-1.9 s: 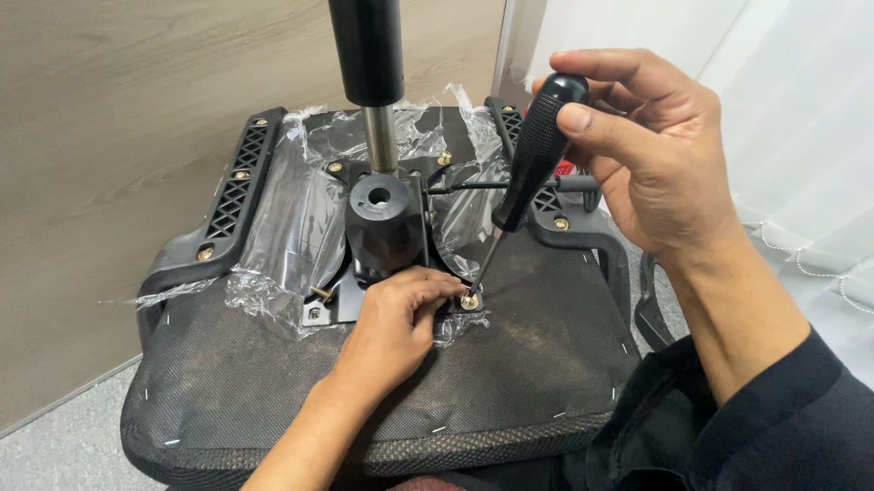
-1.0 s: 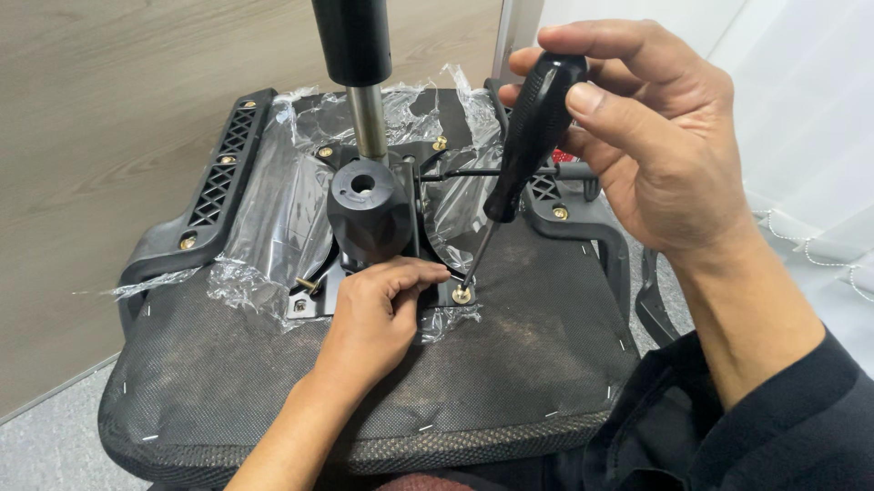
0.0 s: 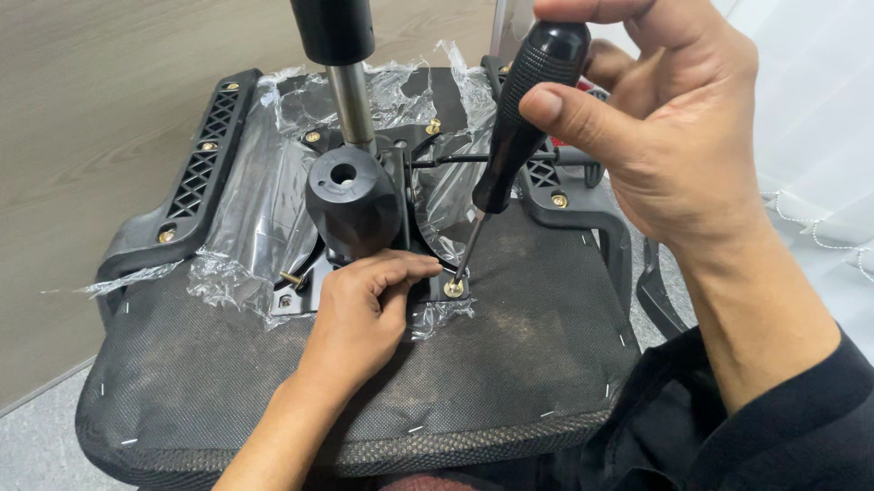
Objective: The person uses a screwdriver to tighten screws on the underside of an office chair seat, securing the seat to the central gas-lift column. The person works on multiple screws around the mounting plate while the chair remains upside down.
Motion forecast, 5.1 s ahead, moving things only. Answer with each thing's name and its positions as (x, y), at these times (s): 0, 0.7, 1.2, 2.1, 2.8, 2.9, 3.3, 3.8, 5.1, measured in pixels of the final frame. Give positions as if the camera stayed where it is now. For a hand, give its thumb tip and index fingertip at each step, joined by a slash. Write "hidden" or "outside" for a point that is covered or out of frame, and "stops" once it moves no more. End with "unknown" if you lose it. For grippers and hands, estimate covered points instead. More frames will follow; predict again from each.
black-handled screwdriver: (509, 147) (510, 150) (510, 144) (524, 151) (525, 147) (527, 145) (530, 155) (530, 145) (527, 143)
right hand: (542, 97)/(561, 30) (555, 92)/(574, 43) (581, 67)/(561, 26) (598, 72)/(582, 4) (572, 83)/(570, 11) (580, 81)/(573, 8) (567, 89)/(584, 33) (564, 91)/(595, 9) (594, 74)/outside

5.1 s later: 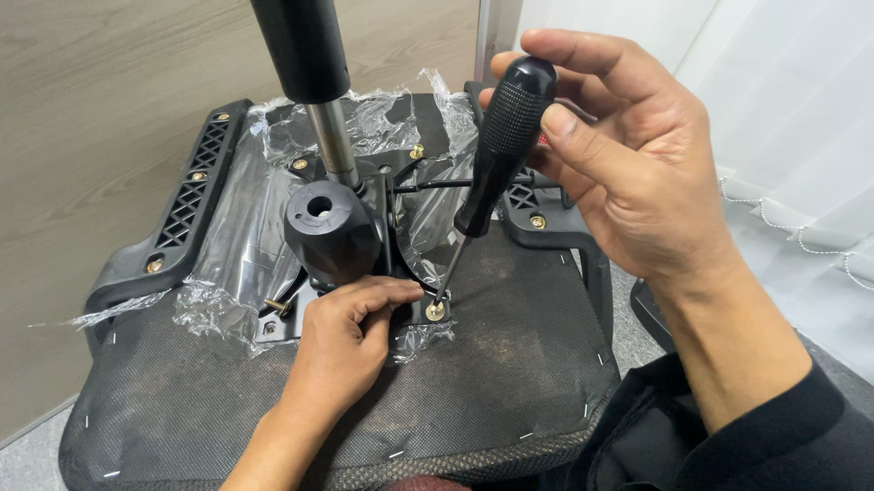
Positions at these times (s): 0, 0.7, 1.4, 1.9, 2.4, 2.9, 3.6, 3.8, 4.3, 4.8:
black-handled screwdriver: (490, 177) (495, 176) (499, 184) (517, 185) (511, 186) (519, 190) (495, 184) (479, 190) (476, 201) (476, 193)
right hand: (547, 114)/(535, 44) (540, 118)/(543, 50) (545, 123)/(555, 64) (555, 114)/(579, 76) (592, 114)/(589, 54) (562, 129)/(591, 84) (516, 133)/(554, 75) (516, 145)/(512, 65) (476, 163)/(500, 93) (526, 129)/(502, 80)

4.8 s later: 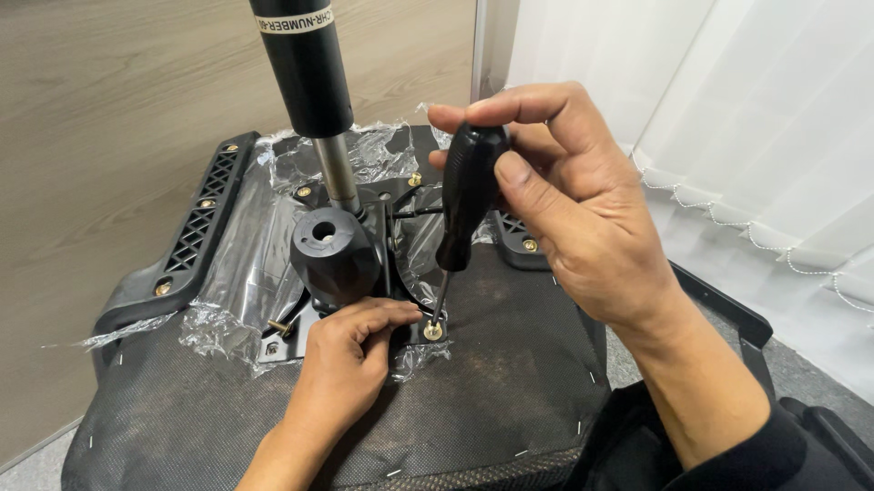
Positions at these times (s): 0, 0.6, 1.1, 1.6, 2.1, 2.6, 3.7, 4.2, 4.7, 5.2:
black-handled screwdriver: (463, 218) (463, 222) (463, 222) (473, 223) (470, 216) (483, 220) (493, 217) (511, 214) (529, 218) (556, 212)
left hand: (382, 333)/(413, 313) (380, 335)/(414, 313) (380, 334)/(414, 315) (382, 333)/(414, 314) (382, 333)/(414, 315) (381, 332)/(412, 314) (382, 332)/(411, 315) (385, 330)/(412, 315) (425, 337)/(431, 313) (431, 334)/(431, 317)
right hand: (505, 163)/(484, 120) (481, 185)/(487, 132) (492, 181)/(478, 116) (486, 188)/(503, 143) (508, 169)/(498, 111) (502, 187)/(532, 128) (540, 165)/(542, 98) (552, 159)/(568, 109) (589, 156)/(609, 109) (632, 152)/(661, 111)

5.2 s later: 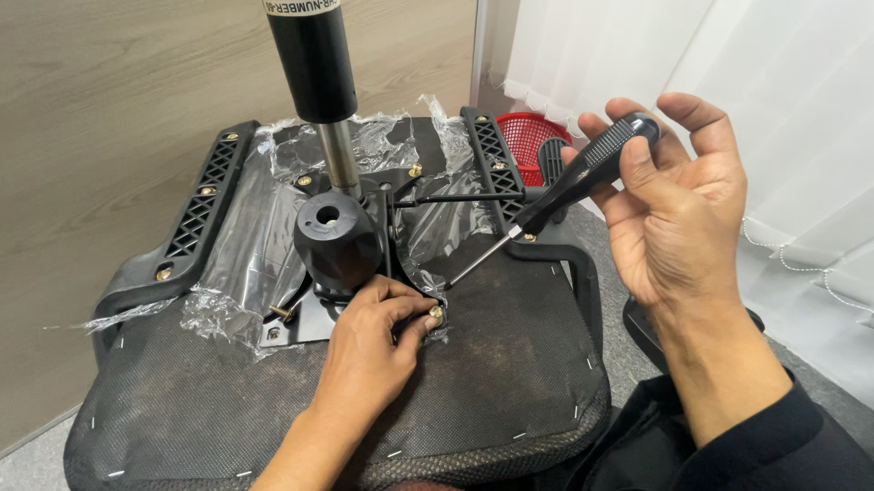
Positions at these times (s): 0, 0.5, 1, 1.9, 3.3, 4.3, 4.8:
black-handled screwdriver: (557, 198) (560, 197) (559, 200) (557, 211) (566, 232) (574, 248) (583, 259)
left hand: (431, 321)/(431, 304) (433, 320)/(429, 303) (442, 315)/(432, 305) (442, 315)/(429, 302) (431, 315)/(436, 298) (441, 316)/(426, 308) (447, 307)/(431, 300)
right hand: (633, 137)/(662, 97) (636, 142)/(670, 102) (635, 146)/(668, 106) (643, 160)/(671, 131) (660, 195)/(683, 176) (674, 210)/(696, 196) (685, 229)/(709, 218)

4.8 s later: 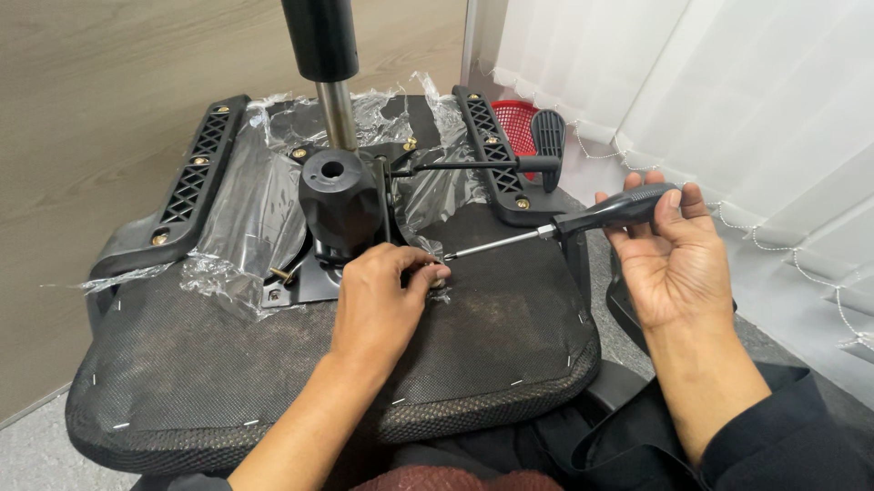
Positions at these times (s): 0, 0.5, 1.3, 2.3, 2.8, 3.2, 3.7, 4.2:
black-handled screwdriver: (574, 224) (574, 231) (557, 244) (441, 291) (429, 299) (414, 309) stops
brass screw with washer: (437, 277) (435, 281) hidden hidden (410, 278) (420, 278) (425, 268) hidden
left hand: (444, 267)/(428, 261) (438, 283)/(436, 265) (441, 294)/(434, 277) (384, 273)/(372, 276) (408, 272)/(399, 275) (409, 265)/(415, 265) (423, 273)/(416, 259) (428, 288)/(426, 274)
right hand: (668, 192)/(690, 182) (666, 204)/(685, 195) (646, 217)/(663, 207) (495, 254)/(514, 246) (459, 278)/(467, 258) (431, 271)/(429, 259) (436, 266)/(430, 256) (437, 274)/(428, 257)

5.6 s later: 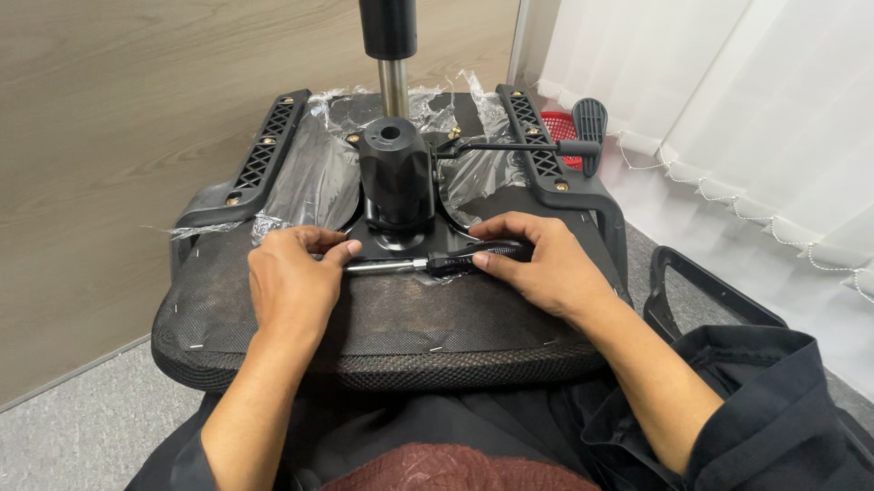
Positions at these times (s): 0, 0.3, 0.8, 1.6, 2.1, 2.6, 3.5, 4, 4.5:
black-handled screwdriver: (445, 263) (447, 262) (451, 257) (613, 111) (591, 68) (579, 68) (543, 57) (518, 38) (508, 40)
left hand: (353, 243)/(337, 237) (337, 242)/(331, 237) (346, 226)/(341, 222) (363, 189)/(363, 185) (377, 142)/(377, 138) (416, 110)/(418, 109) (457, 100)/(460, 110) (456, 127)/(468, 119) (452, 131)/(465, 128)
right hand: (479, 260)/(476, 233) (483, 273)/(475, 238) (496, 265)/(488, 231) (676, 78)/(692, 61) (614, 49)/(645, 24) (588, 61)/(620, 33) (541, 56)/(565, 22) (517, 41)/outside (510, 33)/outside

